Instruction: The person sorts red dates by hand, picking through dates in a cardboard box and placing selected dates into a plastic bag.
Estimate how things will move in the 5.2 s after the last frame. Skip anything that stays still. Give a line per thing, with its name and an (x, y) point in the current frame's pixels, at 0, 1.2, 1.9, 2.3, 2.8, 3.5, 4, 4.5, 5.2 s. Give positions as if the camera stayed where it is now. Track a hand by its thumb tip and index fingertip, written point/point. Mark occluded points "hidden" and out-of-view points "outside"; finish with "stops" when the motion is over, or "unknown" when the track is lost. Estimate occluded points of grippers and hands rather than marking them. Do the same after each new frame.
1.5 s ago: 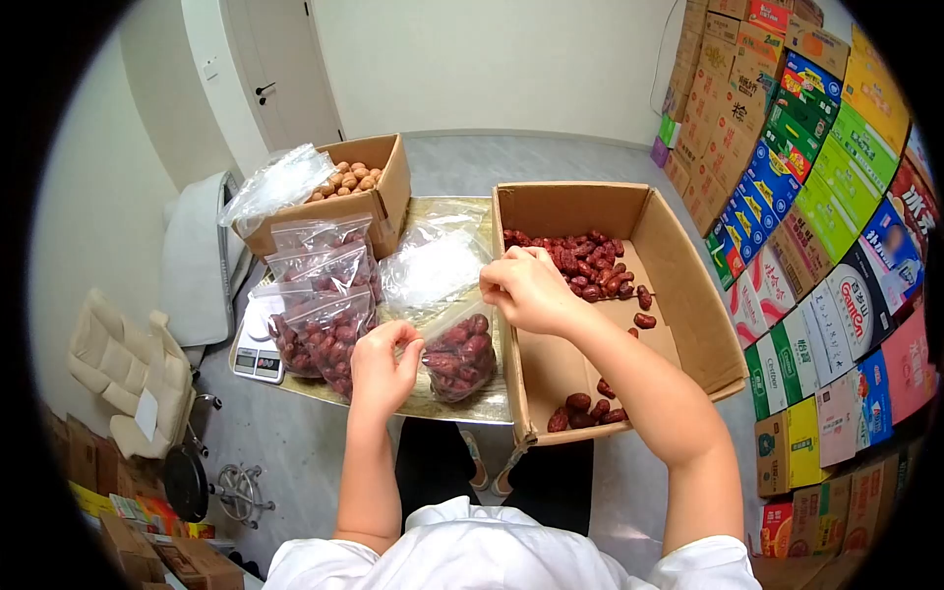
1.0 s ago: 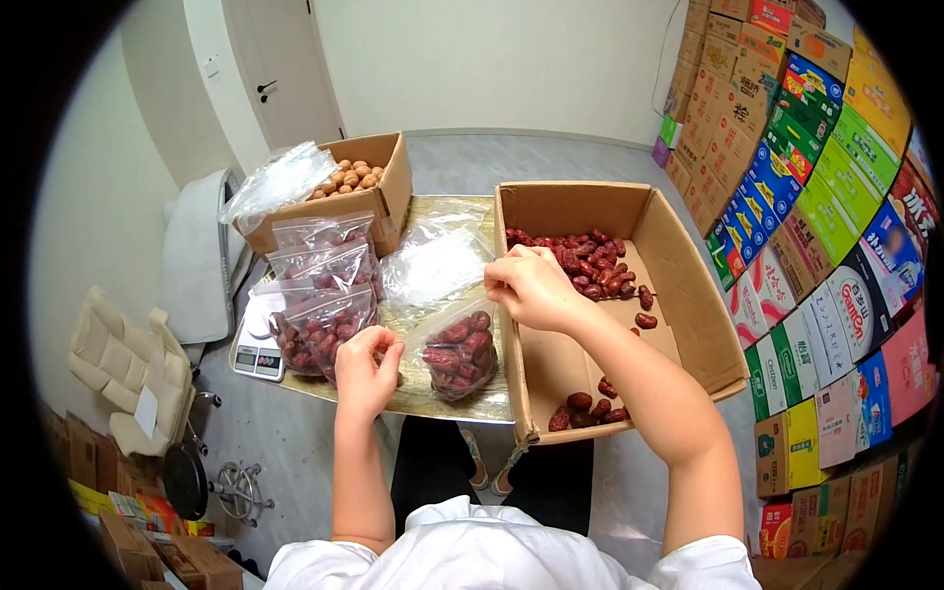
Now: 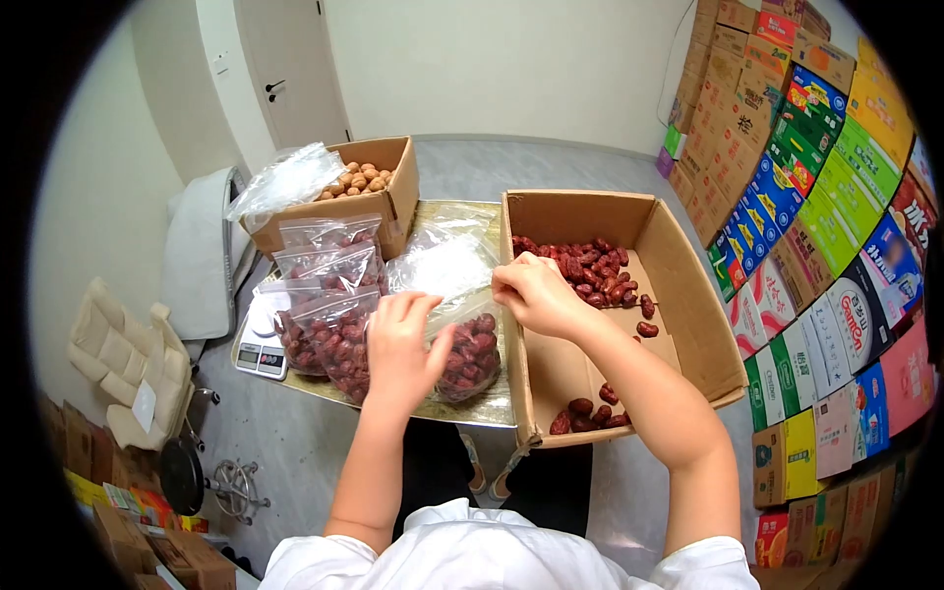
filled zip bag of red dates: (468, 354) (465, 353) (390, 317) (403, 301) (404, 327) (383, 310) stops
clear zip bag: hidden hidden hidden hidden hidden (447, 267) (445, 262) (484, 312) (483, 348)
left hand: (444, 328)/(437, 303) (428, 337)/(427, 345) (348, 330)/(339, 331) (425, 316)/(416, 298) (371, 300)/(375, 292) (480, 297)/(472, 282) (459, 268)/(461, 257) (476, 357)/(477, 344) (474, 301)/(469, 312)
right hand: (499, 296)/(502, 296) (494, 303)/(497, 298) (489, 307)/(486, 282) (489, 309)/(486, 285) (489, 311)/(487, 289) (512, 268)/(510, 249) (514, 262)/(514, 242) (518, 267)/(511, 272) (474, 336)/(460, 300)

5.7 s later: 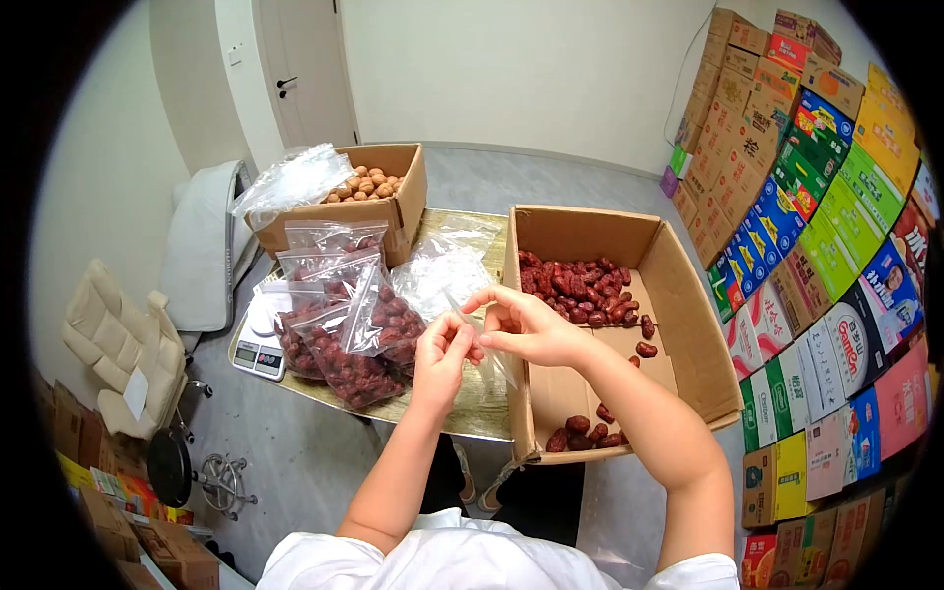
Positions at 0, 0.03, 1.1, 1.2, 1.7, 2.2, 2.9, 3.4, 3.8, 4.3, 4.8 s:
handful of red dates: hidden hidden hidden hidden (604, 420) (592, 427) (585, 401) (577, 402) (588, 345) (522, 327) hidden
left hand: (470, 324)/(469, 336) (469, 325)/(468, 337) (453, 349)/(451, 347) (460, 351)/(456, 348) (437, 368)/(438, 364) (473, 385)/(469, 382) (462, 377)/(462, 374) (466, 374)/(464, 372) (464, 371)/(462, 369) (464, 366)/(465, 359) (457, 352)/(459, 346)
right hand: (482, 341)/(469, 314) (485, 339)/(473, 314) (524, 302)/(510, 302) (520, 292)/(515, 294) (557, 302)/(551, 300) (568, 433)/(581, 401) (584, 420)/(577, 393) (575, 414)/(557, 392) (581, 353)/(570, 338) (508, 343)/(495, 316) (506, 349)/(511, 339)

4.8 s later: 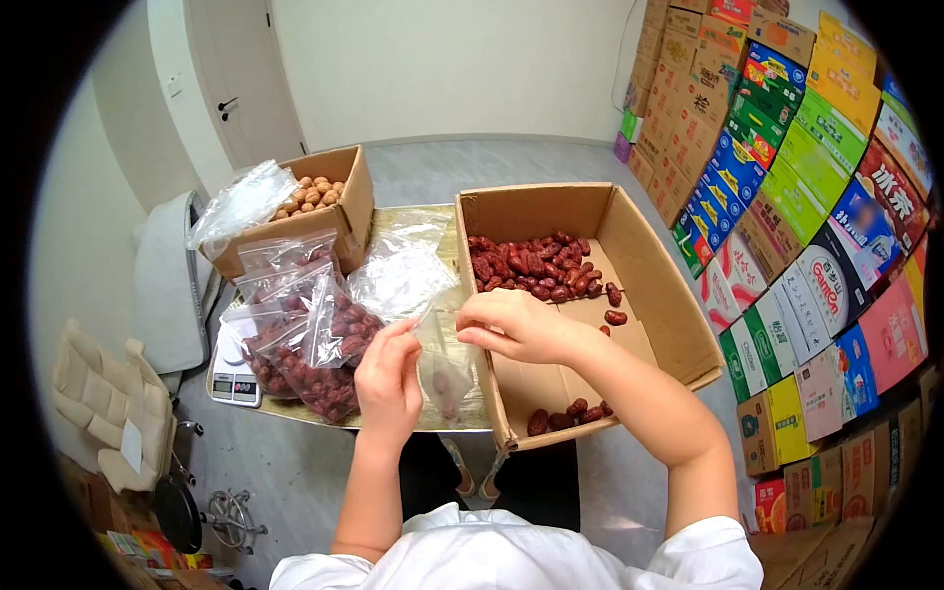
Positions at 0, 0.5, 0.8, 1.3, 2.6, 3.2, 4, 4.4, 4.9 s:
clear zip bag: (444, 366) (435, 351) (430, 351) (449, 354) (458, 355) (459, 347) stops
left hand: (415, 351)/(414, 345) (396, 345)/(399, 335) (393, 350)/(396, 341) (417, 362)/(421, 353) (431, 363)/(435, 357) stops
right hand: (462, 341)/(466, 329) (566, 295)/(568, 281) (594, 364)/(596, 309) (593, 362)/(581, 329) (491, 322)/(477, 298) (601, 422)/(574, 393) (572, 427)/(540, 399) (538, 363)/(519, 356) (531, 375)/(507, 365)

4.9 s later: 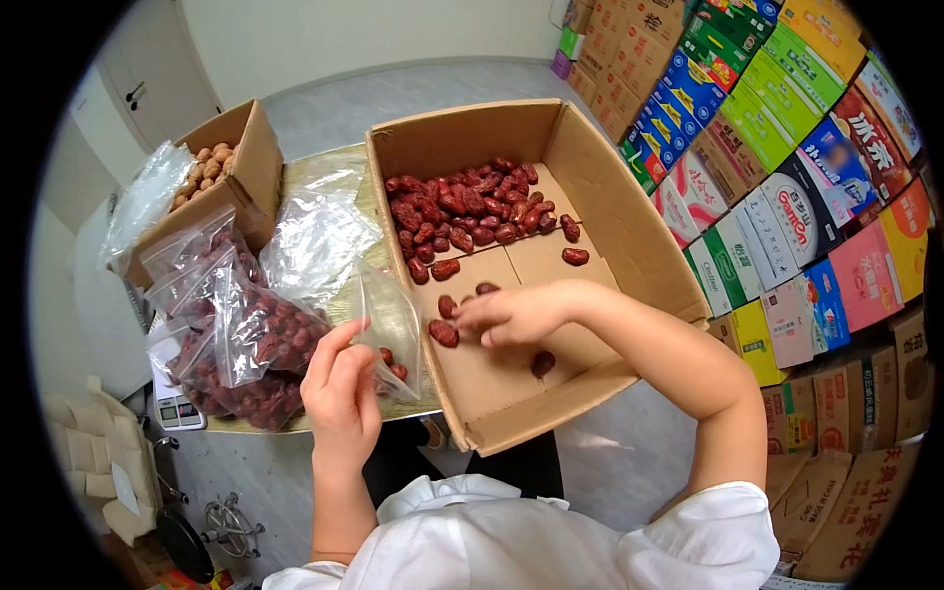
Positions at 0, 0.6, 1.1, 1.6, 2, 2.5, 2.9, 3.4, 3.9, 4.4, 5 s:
clear zip bag: (388, 339) (389, 349) (391, 355) (389, 360) (394, 357) (376, 356) (378, 351) (363, 351) (322, 392) (321, 381) (339, 368)
large cardboard box of red dates: (522, 265) (522, 265) (522, 265) (522, 265) (522, 265) (522, 265) (522, 265) (522, 265) (536, 249) (546, 243) (556, 255)
handful of red dates: hidden hidden hidden hidden (520, 245) (501, 229) (399, 245) hidden hidden hidden hidden
left hand: (356, 360)/(365, 355) (355, 372)/(364, 370) (361, 370)/(363, 365) (359, 376)/(360, 370) (368, 379)/(369, 372) (347, 371)/(348, 366) (350, 365)/(348, 359) (330, 366)/(327, 361) (276, 383)/(275, 380) (273, 380)/(273, 376) (294, 363)/(293, 359)
right hand: (484, 345)/(454, 333) (552, 383)/(548, 386) (508, 291)/(485, 265) (551, 254)/(563, 234) (516, 264)/(514, 242) (503, 253)/(502, 221) (403, 278)/(383, 222) (369, 232)/(385, 191) (466, 312)/(441, 275) (585, 341)/(526, 309) (607, 367)/(574, 332)

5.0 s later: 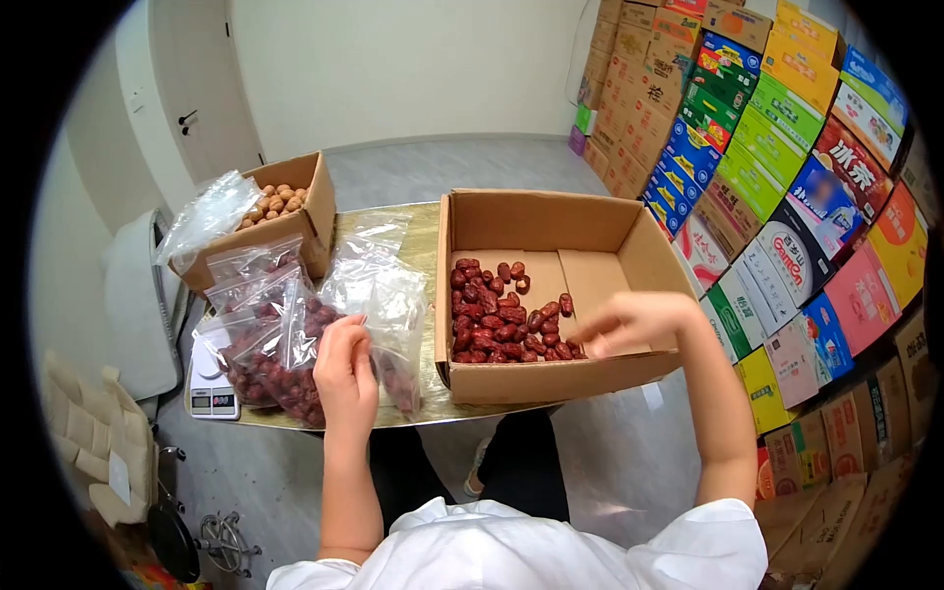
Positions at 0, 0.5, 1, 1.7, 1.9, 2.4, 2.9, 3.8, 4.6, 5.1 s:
clear zip bag: (394, 347) (406, 341) (413, 344) (415, 339) (414, 350) (416, 339) (411, 339) (411, 340) (423, 334) (416, 341)
handful of red dates: hidden hidden (499, 315) (468, 255) (423, 290) hidden hidden hidden hidden hidden
handful of red dates: hidden hidden hidden hidden hidden hidden hidden (493, 315) (451, 263) hidden
left hand: (360, 339)/(361, 335) (375, 339)/(380, 329) (382, 356)/(387, 342) (385, 342)/(387, 332) (392, 343)/(392, 333) (385, 347)/(394, 339) (375, 349)/(382, 342) (379, 352)/(383, 343) (402, 337)/(401, 328) (393, 334)/(392, 327)
right hand: (595, 360)/(570, 340) (527, 338)/(495, 297) (519, 341)/(504, 324) (468, 270)/(465, 249) (438, 313)/(428, 293) (449, 293)/(444, 273) (499, 273)/(496, 265) (498, 335)/(487, 313) (453, 287)/(442, 265) (443, 297)/(440, 280)

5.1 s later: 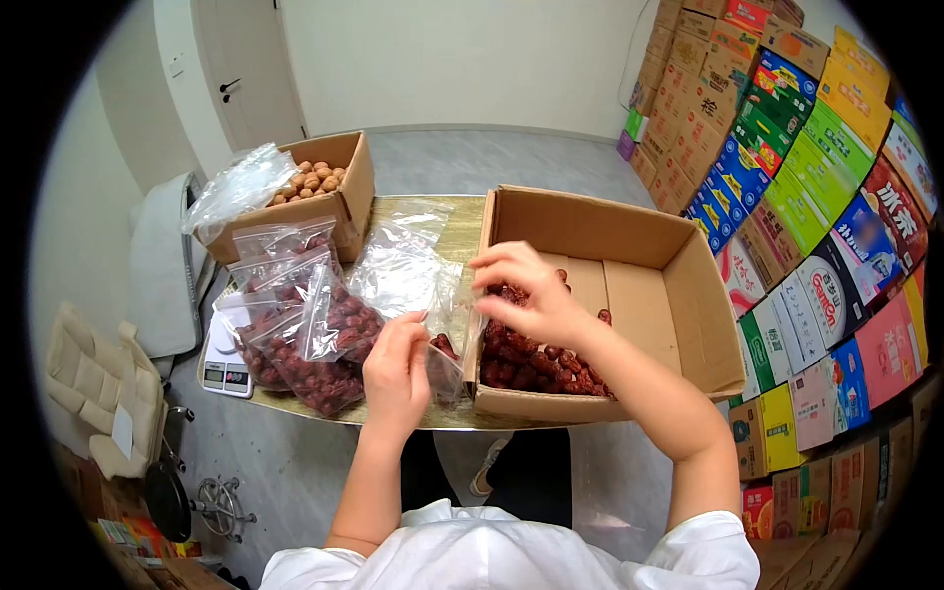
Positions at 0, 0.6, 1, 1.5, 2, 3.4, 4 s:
handful of red dates: hidden hidden hidden (542, 304) (510, 280) hidden hidden
left hand: (422, 341)/(421, 334) (396, 351)/(402, 342) (400, 353)/(405, 345) (398, 352)/(405, 346) (410, 352)/(411, 344) (402, 354)/(409, 349) (402, 355)/(411, 351)
right hand: (480, 308)/(480, 289) (553, 322)/(547, 292) (549, 329)/(534, 293) (549, 319)/(543, 307) (496, 293)/(491, 283) (576, 299)/(554, 265) (567, 314)/(556, 288)

